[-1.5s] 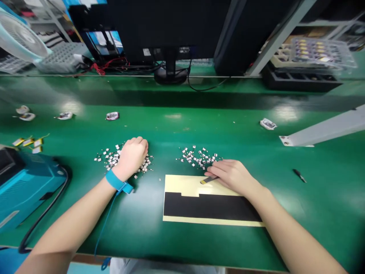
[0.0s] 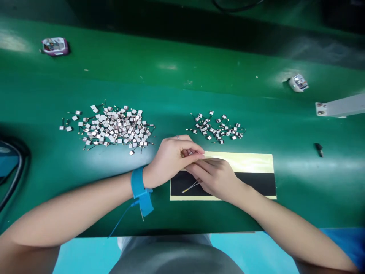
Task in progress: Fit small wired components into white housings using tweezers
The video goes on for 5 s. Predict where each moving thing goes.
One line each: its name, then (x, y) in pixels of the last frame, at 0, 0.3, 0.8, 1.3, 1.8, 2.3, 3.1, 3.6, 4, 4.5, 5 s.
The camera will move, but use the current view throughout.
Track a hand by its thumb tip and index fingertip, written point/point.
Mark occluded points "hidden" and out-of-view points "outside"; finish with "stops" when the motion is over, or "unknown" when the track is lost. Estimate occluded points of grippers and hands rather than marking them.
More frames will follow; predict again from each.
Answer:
metal tweezers with yellow end: (193, 186) (194, 186) (198, 193) (194, 195) (202, 181) (228, 150) (228, 149) (226, 149) (226, 150) (227, 152) (229, 147)
left hand: (204, 153)/(205, 154) (194, 145)/(205, 143) (195, 152)/(208, 151) (198, 155)/(206, 160) (197, 156)/(204, 159) (205, 158)/(212, 152) (207, 162)/(214, 157) (206, 162)/(213, 157) stops
right hand: (195, 167)/(188, 169) (191, 168)/(188, 170) (196, 180)/(192, 170) (196, 181)/(193, 175) (201, 179)/(197, 179) (208, 160)/(213, 162) (208, 165)/(212, 167) (207, 163)/(210, 165) (206, 164)/(210, 166) (207, 163)/(210, 166) (204, 164)/(219, 167)

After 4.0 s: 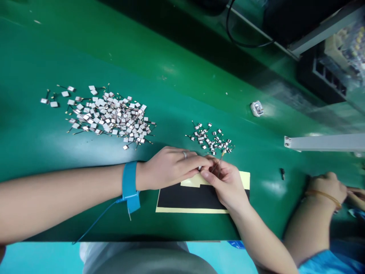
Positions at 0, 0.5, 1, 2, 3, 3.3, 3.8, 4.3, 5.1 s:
metal tweezers with yellow end: (220, 161) (221, 162) (224, 158) (226, 163) (175, 194) (182, 194) (181, 195) (193, 188) (224, 166)
left hand: (201, 170)/(208, 166) (202, 170)/(208, 167) (200, 171)/(207, 167) (150, 121)/(148, 123) (210, 173)/(217, 172) (206, 168)/(210, 167) (204, 161)/(208, 163) (203, 161)/(208, 163) (203, 169)/(213, 164)
right hand: (200, 170)/(203, 173) (201, 170)/(203, 173) (199, 170)/(211, 175) (218, 160)/(221, 159) (185, 187)/(179, 181) (186, 193)/(183, 184) (186, 194)/(186, 184) (188, 187)/(192, 189) (205, 169)/(206, 173)

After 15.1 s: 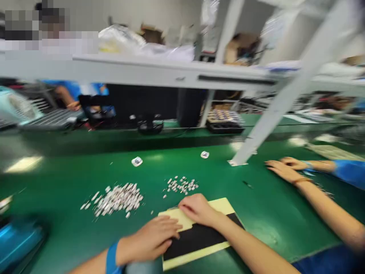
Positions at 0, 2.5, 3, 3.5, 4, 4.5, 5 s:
metal tweezers with yellow end: (176, 207) hidden hidden hidden (187, 206) (201, 188) (207, 216)
white housing with electronics: (137, 161) (137, 161) (131, 161) (127, 160) (187, 186) (179, 180) (177, 188)
left hand: (171, 246)/(182, 244) (142, 176)/(144, 171) (128, 163)/(126, 159) (119, 163)/(121, 158) (159, 210)/(161, 196) (174, 208)/(173, 193) (177, 212)/(179, 205)

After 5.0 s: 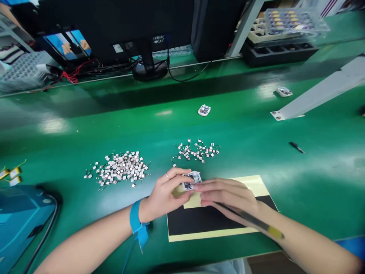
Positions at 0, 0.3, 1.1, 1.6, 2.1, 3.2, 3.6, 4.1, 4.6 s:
metal tweezers with yellow end: (242, 215) (236, 193) (227, 183) (227, 179) (231, 181) (239, 194) (241, 197) (243, 198) (246, 204)
white housing with electronics: (192, 180) (191, 178) (191, 178) (191, 177) (192, 181) (191, 185) stops
left hand: (189, 190)/(193, 183) (189, 187)/(186, 187) (190, 188)/(184, 191) (189, 188)/(185, 189) (191, 191)/(188, 187) (194, 197)/(187, 189) (194, 202)/(188, 191) stops
right hand: (204, 203)/(198, 198) (203, 194)/(201, 189) (199, 186)/(202, 183) (199, 187)/(202, 183) (203, 186)/(207, 184) (205, 199)/(204, 199) (206, 201)/(206, 203) (207, 203)/(207, 205) (208, 204)/(204, 206)

